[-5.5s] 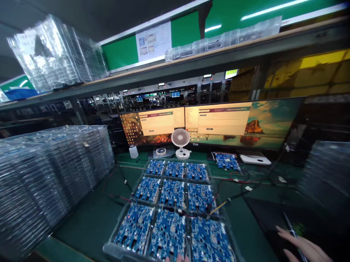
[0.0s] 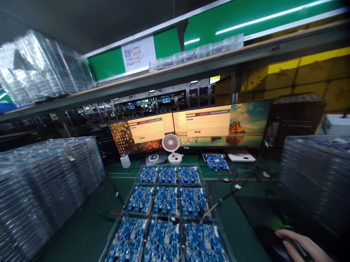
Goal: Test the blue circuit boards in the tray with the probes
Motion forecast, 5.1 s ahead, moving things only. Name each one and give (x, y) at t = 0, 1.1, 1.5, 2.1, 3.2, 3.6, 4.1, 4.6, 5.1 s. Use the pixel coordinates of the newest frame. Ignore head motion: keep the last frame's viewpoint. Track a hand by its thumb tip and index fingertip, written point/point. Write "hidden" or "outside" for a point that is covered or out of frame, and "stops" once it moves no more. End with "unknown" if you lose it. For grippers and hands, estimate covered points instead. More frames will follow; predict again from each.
black pen: hidden (306, 257) (306, 258) (307, 257) outside outside (274, 260) (272, 259) (261, 256)
yellow test cable with white plug: (211, 209) (211, 209) (211, 209) (211, 209) outside outside outside outside (232, 241)
red and black power lead: (208, 195) (208, 195) (208, 195) (208, 195) (208, 195) (225, 226) (217, 237) (197, 208) (216, 215)

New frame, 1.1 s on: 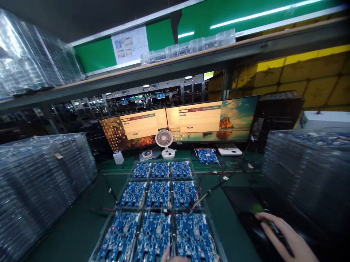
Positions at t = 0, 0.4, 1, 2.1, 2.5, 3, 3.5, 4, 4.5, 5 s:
black pen: (279, 234) (278, 235) (280, 234) (253, 241) (254, 241) (253, 239) (251, 239) (242, 236) (242, 228) (242, 231)
yellow test cable with white plug: (200, 200) (200, 200) (201, 200) (238, 247) (238, 250) (238, 250) (238, 250) (218, 226) (207, 216) (207, 218)
red and black power lead: (199, 188) (199, 188) (199, 188) (199, 188) (213, 214) (205, 223) (189, 199) (206, 204) (204, 202) (202, 203)
right hand: (264, 228)/(258, 216) (264, 226)/(258, 216) (266, 224)/(259, 216) (247, 240)/(236, 230) (246, 237)/(237, 232) (245, 237)/(236, 233) (244, 236)/(235, 232) (233, 230)/(225, 223) stops

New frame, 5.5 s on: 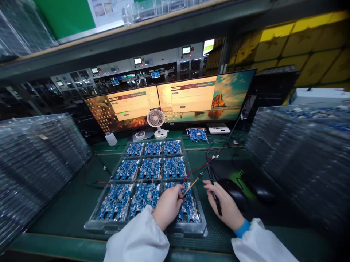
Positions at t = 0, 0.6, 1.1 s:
black pen: (215, 194) (216, 197) (202, 216)
red and black power lead: (189, 175) (173, 172) (175, 168)
left hand: (179, 202)/(185, 190) (153, 186)/(157, 188) (163, 182)/(166, 181)
right hand: (210, 193)/(204, 188) (210, 195)/(204, 192) (202, 226)/(195, 222)

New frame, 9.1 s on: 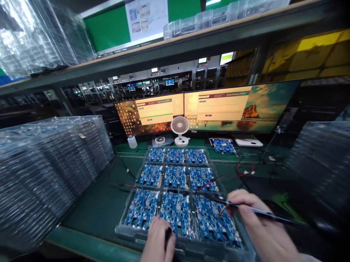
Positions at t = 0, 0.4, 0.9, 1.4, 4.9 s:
black pen: (249, 210) (172, 200) (156, 198) (156, 199) (241, 225)
black test cable with plug: (127, 170) (127, 170) (127, 170) (127, 170) (155, 176)
right hand: (242, 204)/(236, 208) (163, 199)/(162, 203) (151, 197)/(151, 202) (151, 198)/(151, 203) (235, 252)/(230, 236)

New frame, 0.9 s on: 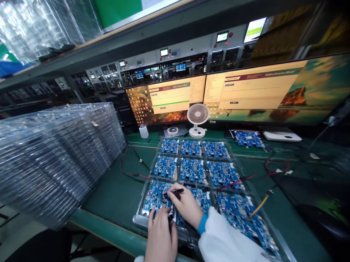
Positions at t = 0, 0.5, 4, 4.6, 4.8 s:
black pen: (174, 192) (174, 193) (279, 231) (269, 232) (269, 232)
black test cable with plug: (141, 161) (141, 161) (181, 172) (185, 173) (184, 173)
clear tray of blue circuit boards: (192, 177) (192, 177) (191, 174) (189, 170) (190, 171)
left hand: (169, 222)/(171, 213) (169, 222)/(172, 213) (187, 194)/(189, 196) (189, 192)/(191, 199) (189, 192)/(191, 198)
right hand: (169, 191)/(169, 195) (169, 192)/(169, 196) (270, 260)/(263, 241) (257, 249)/(254, 232) (257, 249)/(255, 233)

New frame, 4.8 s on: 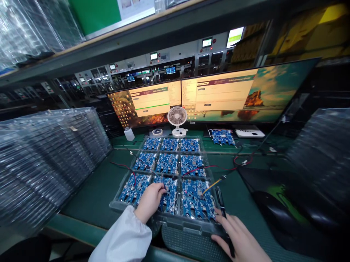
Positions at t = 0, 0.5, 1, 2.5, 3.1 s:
black pen: (224, 215) (223, 215) (221, 214) (172, 204) (172, 206)
red and black power lead: (128, 169) (128, 169) (126, 169) (140, 164) (139, 165)
left hand: (164, 189)/(166, 194) (164, 191)/(165, 195) (138, 182)/(141, 178) (153, 174)/(153, 170) (152, 175)/(153, 172)
right hand: (213, 232)/(213, 218) (213, 232)/(212, 219) (212, 233)/(210, 216) (175, 239)/(171, 224) (174, 241)/(171, 225)

